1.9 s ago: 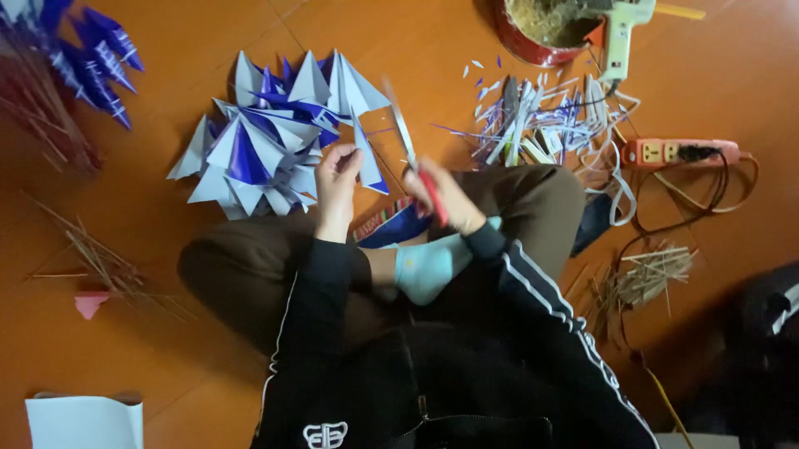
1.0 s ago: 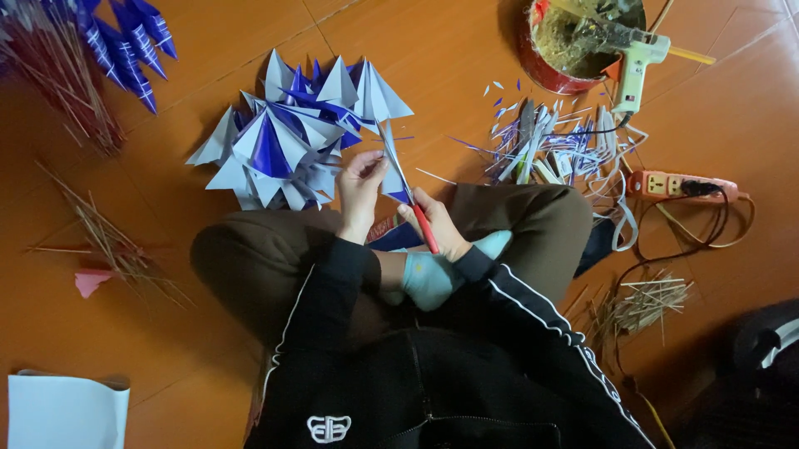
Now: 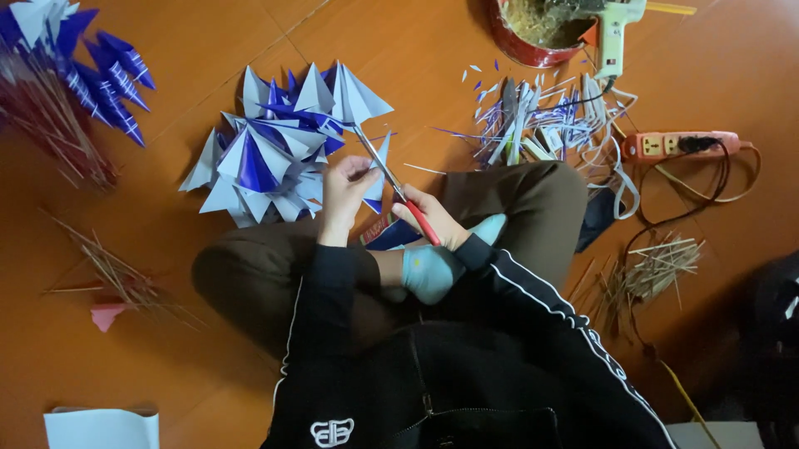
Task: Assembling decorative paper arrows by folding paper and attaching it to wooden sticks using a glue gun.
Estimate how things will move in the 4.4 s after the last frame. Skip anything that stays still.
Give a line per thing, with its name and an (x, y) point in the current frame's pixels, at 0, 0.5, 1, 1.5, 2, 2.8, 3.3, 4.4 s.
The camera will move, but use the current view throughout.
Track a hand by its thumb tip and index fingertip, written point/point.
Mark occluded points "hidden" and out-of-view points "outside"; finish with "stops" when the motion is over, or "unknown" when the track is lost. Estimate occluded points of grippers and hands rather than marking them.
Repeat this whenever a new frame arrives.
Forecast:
red-handled scissors: (402, 196) (420, 183) (470, 85) stops
blue and white paper triangle: (377, 177) (364, 173) (383, 178) (386, 195) (333, 181) (374, 180) (399, 170) (364, 173)
left hand: (384, 171)/(374, 165) (362, 162)/(356, 153) (385, 172)/(381, 164) (393, 190)/(390, 179) (321, 150)/(325, 149) (373, 166)/(369, 160) (341, 177)/(344, 171) (376, 179)/(364, 164)
right hand: (392, 205)/(395, 208) (412, 187)/(410, 185) (391, 177)/(396, 175) (393, 200)/(400, 203) (383, 227)/(391, 230) (371, 188)/(378, 191) (394, 180)/(390, 177) (374, 181)/(366, 171)

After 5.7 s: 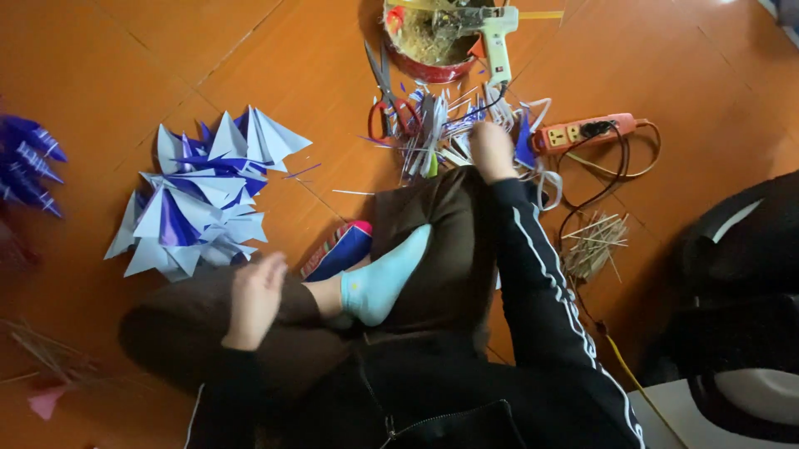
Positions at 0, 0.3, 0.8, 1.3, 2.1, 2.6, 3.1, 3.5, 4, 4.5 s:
small cream stapler: hidden hidden (465, 141) (488, 127) (335, 206) (338, 220) (323, 240) (326, 249) (334, 253) (325, 253)
blue paper arrowhead: hidden hidden hidden hidden (311, 213) (288, 222) (288, 235) (289, 230) (300, 236) (295, 249)
left hand: (286, 267)/(284, 265) (159, 266)/(150, 255) (225, 180)/(222, 178) (264, 165)/(249, 165) (308, 250)/(318, 235) (292, 240)/(288, 243) (290, 243)/(260, 221) (281, 236)/(273, 236) (270, 244)/(276, 247) (284, 242)/(276, 235)
right hand: (474, 138)/(480, 128) (445, 143)/(446, 140) (458, 130)/(479, 121) (481, 126)/(492, 112) (316, 214)/(310, 190) (327, 187)/(313, 188) (290, 237)/(298, 232) (304, 218)/(306, 217) (317, 224)/(318, 224) (296, 245)/(298, 235)

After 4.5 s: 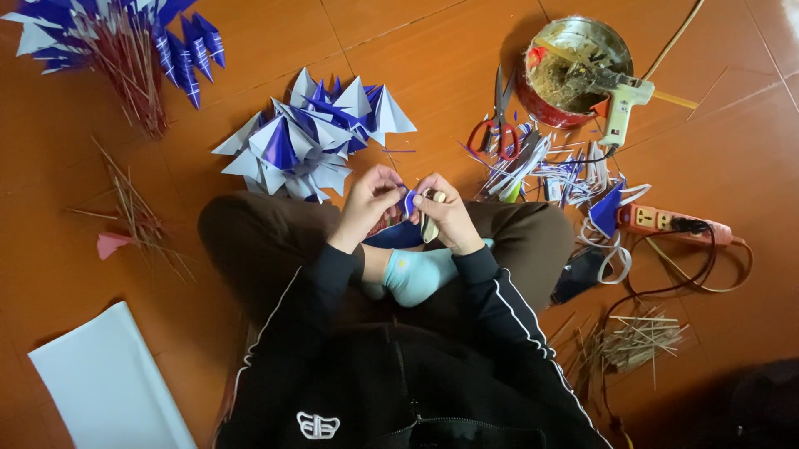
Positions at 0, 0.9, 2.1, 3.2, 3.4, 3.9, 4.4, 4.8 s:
small cream stapler: (432, 217) (433, 201) (438, 210) (459, 175) (463, 169) (468, 226) (455, 216) (453, 226)
blue paper arrowhead: (408, 202) (419, 175) (438, 188) (419, 174) (407, 167) (418, 162) stops
blue paper arrowhead: hidden hidden hidden (424, 108) (429, 144) (432, 186) (444, 179) (441, 195)
left hand: (404, 191)/(399, 183) (404, 199)/(405, 201) (417, 197)/(413, 182) (414, 192)/(418, 184) (407, 175)/(403, 145) (434, 191)/(425, 187) (426, 180)/(420, 184) (423, 190)/(424, 192)
right hand: (412, 198)/(416, 191) (411, 196)/(420, 185) (416, 200)/(421, 200) (429, 146)/(433, 123) (444, 172)/(442, 156) (455, 197)/(453, 187) (457, 179)/(456, 176) (445, 193)/(448, 188)

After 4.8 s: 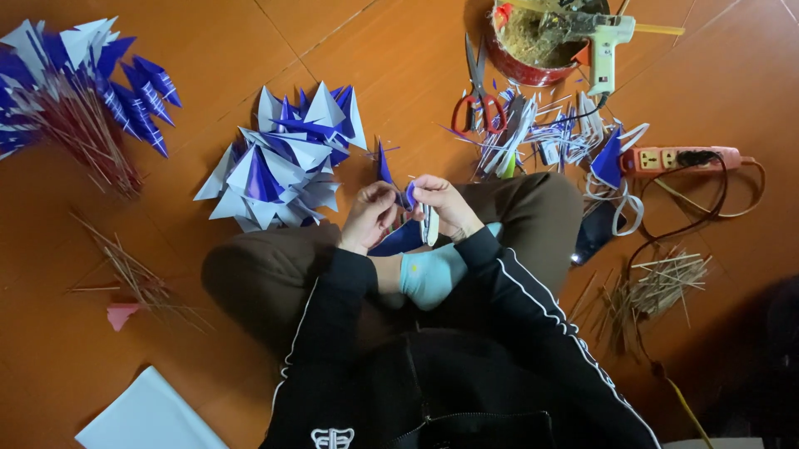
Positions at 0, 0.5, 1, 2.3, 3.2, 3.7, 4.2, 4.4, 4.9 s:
small cream stapler: (429, 223) (419, 206) (424, 187) (411, 196) (434, 168) (430, 180) (410, 188) (418, 181) (426, 204)
blue paper arrowhead: (409, 196) (397, 205) (410, 170) (412, 181) (402, 154) stops
blue paper arrowhead: hidden hidden hidden hidden hidden (386, 141) (391, 171) (393, 179) (399, 173)
left hand: (392, 193)/(393, 195) (396, 199)/(395, 183) (400, 193)/(401, 194) (389, 189)/(391, 185) (330, 114)/(319, 100) (384, 168)/(381, 155) (401, 193)/(384, 179) (392, 199)/(390, 177) (391, 185)/(383, 185)
right hand: (414, 191)/(416, 186) (396, 211)/(398, 205) (398, 192)/(407, 174) (403, 186)/(407, 191) (430, 158)/(423, 156) (409, 172)/(412, 172) (396, 187)/(385, 152) (395, 186)/(398, 163) (413, 172)/(414, 169)

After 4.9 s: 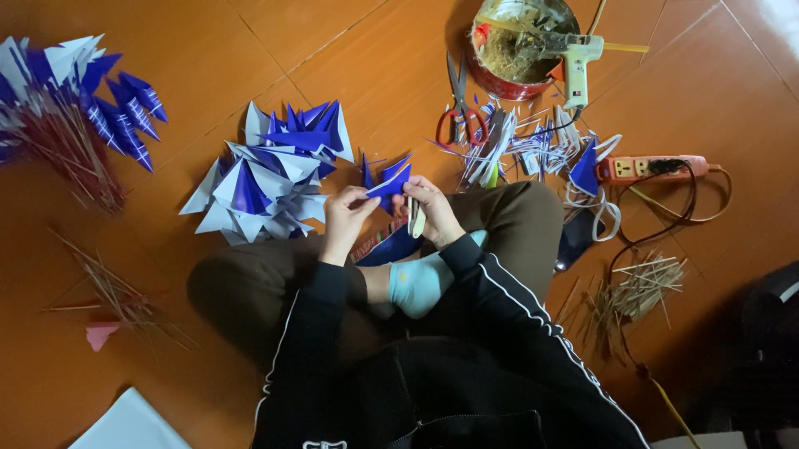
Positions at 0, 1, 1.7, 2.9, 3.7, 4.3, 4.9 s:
small cream stapler: (416, 217) (416, 231) (416, 199) (420, 200) (418, 217) (423, 208) (399, 212)
blue paper arrowhead: (390, 187) (384, 213) (394, 195) (400, 179) (405, 189) (395, 188) (399, 194)
left hand: (381, 199)/(373, 199) (383, 207)/(381, 196) outside (390, 199)/(384, 192) (397, 205)/(391, 199) (387, 200)/(386, 200) (381, 198)/(378, 197)
right hand: (403, 187)/(404, 183) (387, 217)/(388, 209) (397, 203)/(400, 191) (397, 197)/(406, 165) (406, 184)/(407, 186) (426, 172)/(427, 169) (388, 214)/(392, 204)

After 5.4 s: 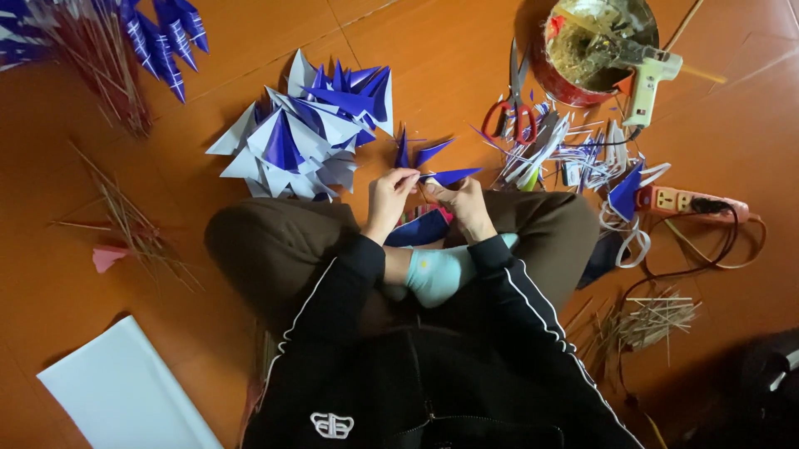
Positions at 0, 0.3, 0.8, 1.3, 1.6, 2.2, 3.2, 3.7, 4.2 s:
small cream stapler: (431, 187) (428, 184) (429, 177) (392, 196) stops
blue paper arrowhead: (449, 177) (437, 169) (395, 157) stops
folded wad of banknotes: hidden hidden hidden hidden hidden hidden hidden (280, 294) (294, 281)
left hand: (419, 177)/(421, 175) (412, 171)/(413, 170) (380, 242)/(383, 230) (310, 370)/(295, 361) (332, 372)/(330, 355) (236, 428)/(221, 410) (264, 394)/(271, 388) (273, 296)/(264, 275) (232, 269)/(282, 248)
right hand: (419, 185)/(430, 185) (424, 180)/(435, 183) (428, 184)/(434, 162) (327, 258)/(322, 259) (296, 370)/(279, 392) (298, 351)/(278, 355) (287, 334)/(274, 317) (287, 278)/(300, 295) (323, 283)/(322, 283)

